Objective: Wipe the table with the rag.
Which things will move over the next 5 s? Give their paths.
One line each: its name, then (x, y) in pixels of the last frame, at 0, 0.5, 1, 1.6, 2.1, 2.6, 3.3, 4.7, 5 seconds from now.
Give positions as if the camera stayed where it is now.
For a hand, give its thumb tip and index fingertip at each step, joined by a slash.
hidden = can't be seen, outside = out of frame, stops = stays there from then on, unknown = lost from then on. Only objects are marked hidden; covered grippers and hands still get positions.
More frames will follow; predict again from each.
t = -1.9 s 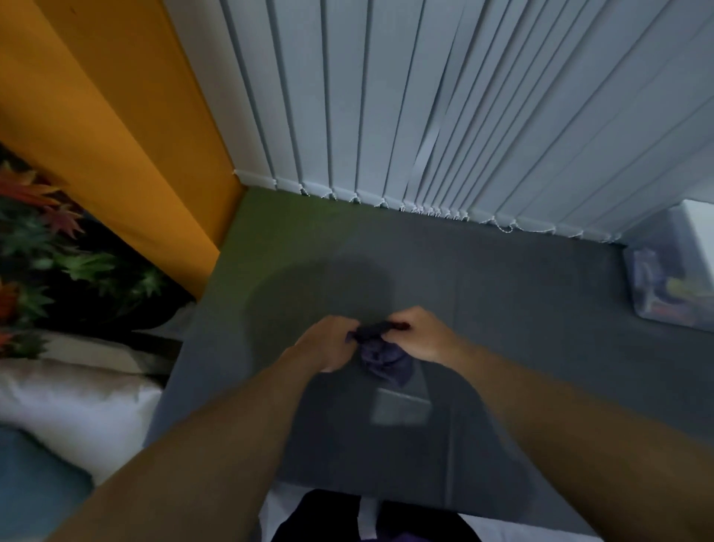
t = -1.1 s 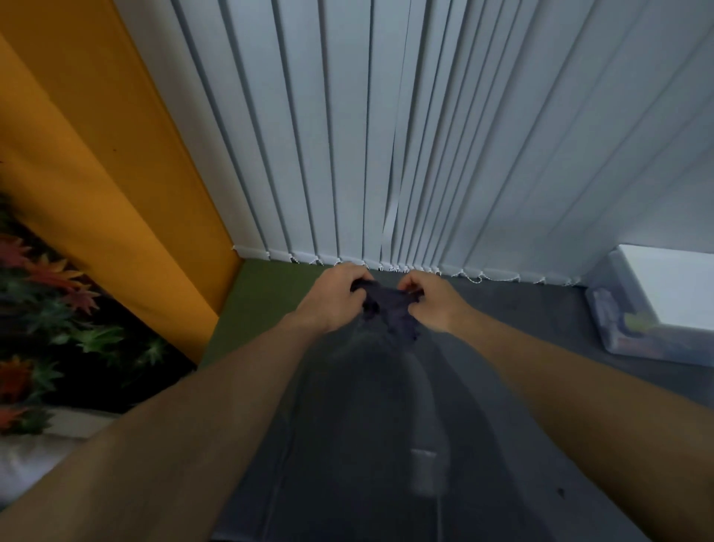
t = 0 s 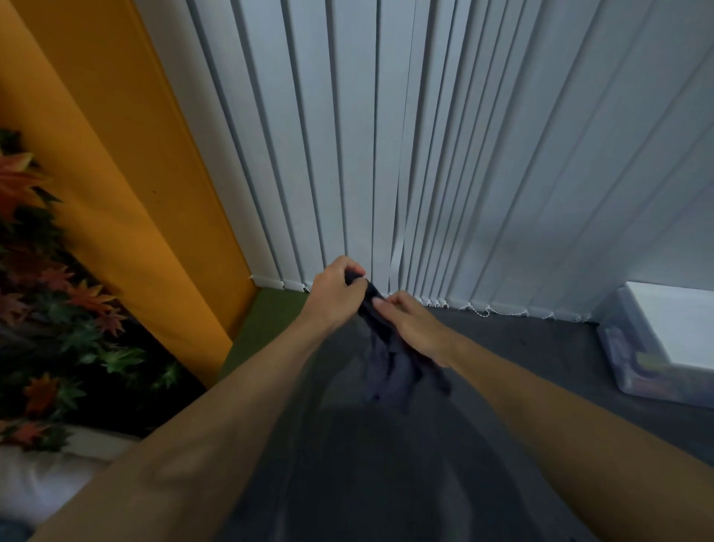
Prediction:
dark purple rag: (393, 358) (392, 334) (371, 319) (369, 379) (362, 374) (336, 340) (309, 339) (264, 409) (256, 420)
left hand: (358, 279)/(364, 275) (347, 284)/(355, 288) (326, 288)/(331, 289) (318, 355)/(321, 353) (278, 365)/(265, 350) (257, 371)/(241, 355) (256, 372)/(242, 354) (215, 451)/(208, 425) (216, 451)/(208, 425)
right hand: (372, 306)/(382, 313) (405, 327)/(404, 316) (417, 303)/(416, 306) (402, 353)/(403, 344) (338, 377)/(382, 354) (318, 337)/(343, 317) (310, 339)/(308, 328) (268, 414)/(269, 398) (257, 434)/(262, 417)

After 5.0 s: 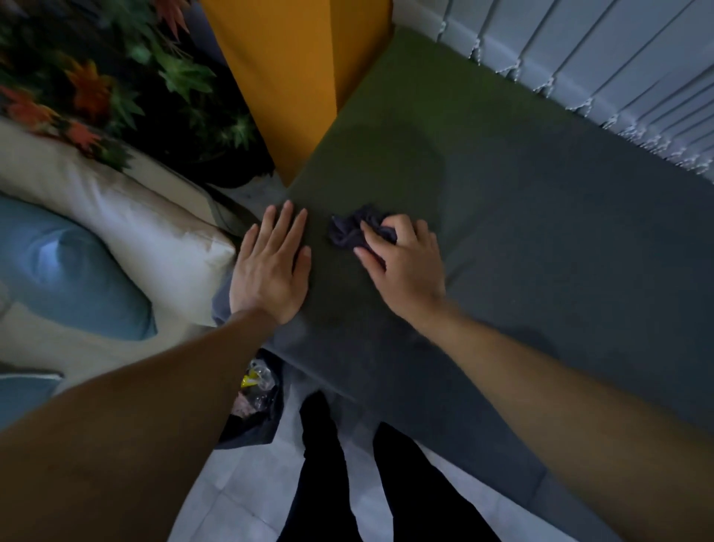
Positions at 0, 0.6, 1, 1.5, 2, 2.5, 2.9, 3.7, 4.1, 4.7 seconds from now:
dark purple rag: (363, 228) (315, 254) (322, 290) (331, 337) (418, 325) (515, 266) (516, 205) (529, 170) (504, 186) (565, 220)
left hand: (306, 246)/(299, 210) (261, 250)/(269, 215) (270, 251)/(272, 216) (275, 255)/(276, 218) (393, 251)/(401, 214) (448, 234)/(443, 193) stops
right hand: (361, 246)/(369, 226) (316, 267)/(324, 253) (328, 301)/(335, 289) (344, 347)/(350, 337) (434, 328)/(435, 313) (537, 259)/(533, 245) (535, 212)/(535, 193) (551, 183)/(545, 172) (521, 200)/(510, 186) (587, 239)/(587, 228)

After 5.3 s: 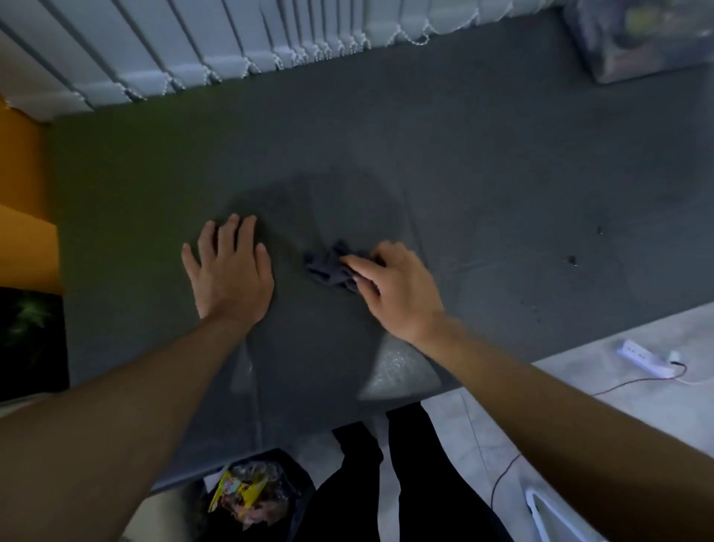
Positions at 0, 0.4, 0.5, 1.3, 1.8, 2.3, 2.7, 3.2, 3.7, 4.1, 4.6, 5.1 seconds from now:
dark purple rag: (338, 267) (390, 251) (415, 234) (384, 106) (438, 47) (440, 64) (470, 49) (431, 96) (483, 133) (528, 130) (563, 48) (493, 45)
left hand: (259, 250)/(246, 221) (331, 194)/(318, 163) (345, 173)/(330, 142) (363, 158)/(342, 127) (361, 160)/(341, 129) (358, 162)/(340, 131) (358, 164)/(340, 133) (359, 162)/(340, 129) (382, 166)/(365, 138) (456, 129)/(437, 89) stops
right hand: (361, 273)/(349, 259) (413, 257)/(400, 242) (438, 231)/(424, 216) (402, 103)/(396, 94) (458, 55)/(458, 50) (451, 76)/(447, 68) (476, 63)/(474, 52) (447, 111)/(441, 98) (507, 143)/(503, 129) (548, 140)/(547, 126) (573, 75)/(585, 63) (504, 59)/(503, 39)

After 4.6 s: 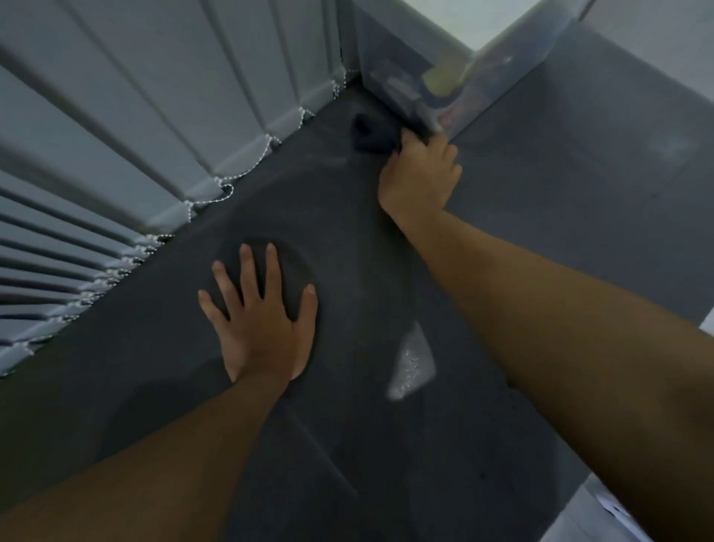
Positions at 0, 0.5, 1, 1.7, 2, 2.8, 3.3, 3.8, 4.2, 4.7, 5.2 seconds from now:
dark purple rag: (377, 133) (302, 168) (377, 245) (402, 382) (459, 386) (514, 388) (488, 321) (497, 229) (447, 214) (448, 156) (462, 234)
left hand: (306, 287)/(264, 248) (306, 287)/(265, 248) (301, 283)/(265, 247) (319, 324)/(302, 284) (355, 339)/(340, 295) (439, 314)/(408, 265) (425, 307)/(408, 264) (430, 305)/(408, 259) (431, 304)/(403, 257) (428, 304)/(403, 258) (423, 302)/(398, 258)
right hand: (403, 156)/(408, 135) (321, 177)/(309, 154) (407, 253)/(391, 231) (435, 398)/(419, 366) (472, 418)/(469, 380) (528, 420)/(527, 380) (513, 344)/(498, 311) (532, 235)/(518, 206) (479, 215)/(460, 191) (481, 163)/(472, 138) (494, 249)/(476, 222)

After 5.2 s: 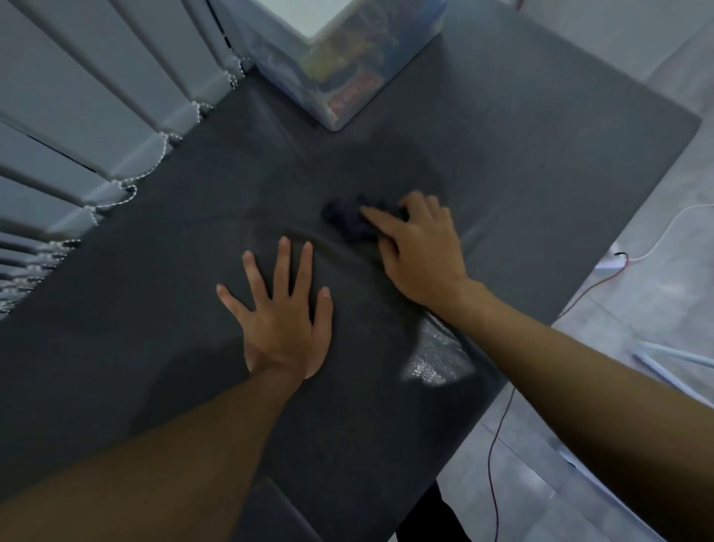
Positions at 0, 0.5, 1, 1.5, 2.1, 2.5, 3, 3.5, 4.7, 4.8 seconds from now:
dark purple rag: (357, 218) (394, 307) (457, 336) (496, 283) (500, 227) (485, 161) (408, 126) (391, 129) (468, 221) (463, 241)
left hand: (320, 287)/(297, 246) (322, 289)/(312, 247) (357, 312)/(336, 275) (419, 266)/(386, 214) (421, 260)/(392, 210) (419, 261)/(389, 211) (418, 262)/(386, 216) (416, 261)/(384, 215) (409, 254)/(380, 205) (398, 255)/(374, 211)
right hand: (387, 231)/(371, 205) (430, 314)/(411, 288) (493, 352)/(483, 318) (532, 303)/(526, 267) (516, 250)/(516, 216) (502, 184)/(499, 152) (430, 133)/(417, 109) (420, 127)/(400, 104) (493, 243)/(482, 211) (496, 260)/(479, 229)

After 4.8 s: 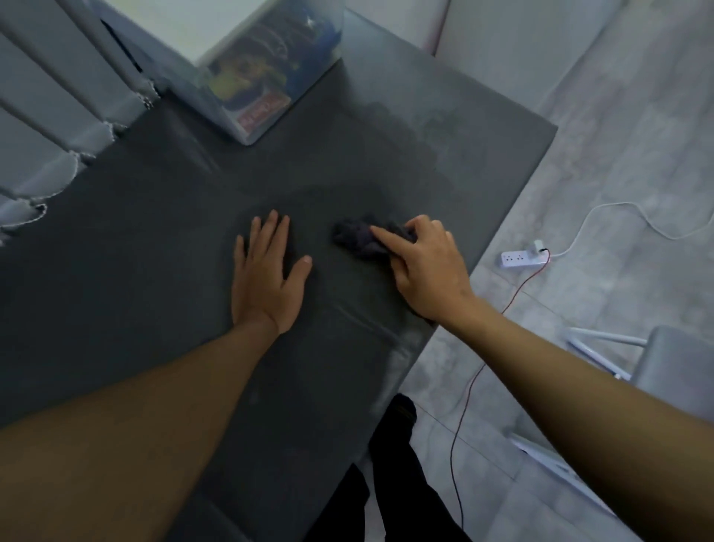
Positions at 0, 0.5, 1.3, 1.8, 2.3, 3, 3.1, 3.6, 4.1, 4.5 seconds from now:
dark purple rag: (365, 237) (296, 300) (175, 305) (157, 222) (154, 143) (164, 297) (193, 274) (247, 341) (303, 372) (375, 296)
left hand: (305, 253)/(283, 215) (122, 341)/(91, 311) (111, 347)/(73, 317) (110, 349)/(76, 318) (115, 349)/(80, 318) (99, 346)/(74, 315) (99, 346)/(74, 315) (137, 347)/(128, 313) (252, 289)/(229, 250) (309, 245)/(287, 207)
right hand: (395, 252)/(378, 226) (326, 310)/(310, 279) (212, 315)/(183, 292) (176, 224)/(167, 203) (178, 154)/(171, 124) (197, 300)/(172, 284) (227, 280)/(204, 257) (275, 362)/(254, 332) (332, 386)/(309, 358) (399, 312)/(383, 283)

